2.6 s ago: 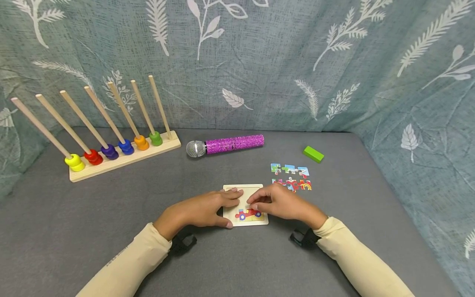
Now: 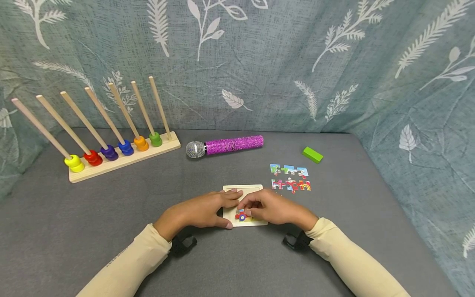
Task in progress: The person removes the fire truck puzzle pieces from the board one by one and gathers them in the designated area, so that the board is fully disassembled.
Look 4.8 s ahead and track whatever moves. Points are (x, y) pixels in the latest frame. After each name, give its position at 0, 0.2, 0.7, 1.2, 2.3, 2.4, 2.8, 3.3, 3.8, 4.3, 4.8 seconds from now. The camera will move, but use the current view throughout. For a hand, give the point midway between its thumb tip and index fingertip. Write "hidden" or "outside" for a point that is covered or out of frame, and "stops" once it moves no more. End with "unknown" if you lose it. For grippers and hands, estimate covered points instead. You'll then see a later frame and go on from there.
puzzle piece with red truck body and blue wheel: (243, 215) (243, 215) (246, 214) (253, 213) (276, 208) (277, 207) (286, 201) (291, 198) stops
right hand: (234, 210) (234, 209) (236, 207) (242, 205) (263, 202) (265, 201) (274, 196) (278, 192) stops

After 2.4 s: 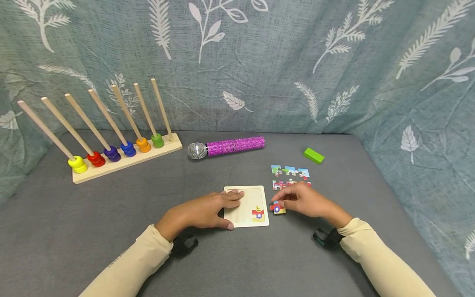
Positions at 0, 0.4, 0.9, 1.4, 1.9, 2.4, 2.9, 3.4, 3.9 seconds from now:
puzzle piece with red truck body and blue wheel: (278, 208) (286, 202) (292, 199) stops
right hand: (266, 202) (275, 196) (279, 193) (283, 194) (283, 193) (281, 190) (270, 190) (258, 197) (252, 202)

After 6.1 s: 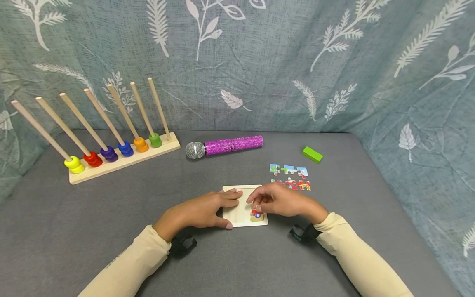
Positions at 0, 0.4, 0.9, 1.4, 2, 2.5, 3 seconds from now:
puzzle piece with yellow hose and blue wheel: (257, 214) (256, 214) (254, 215) (254, 216) (254, 215) (265, 203) (286, 196)
right hand: (243, 204) (245, 212) (243, 215) (241, 216) (242, 215) (254, 197) (274, 188)

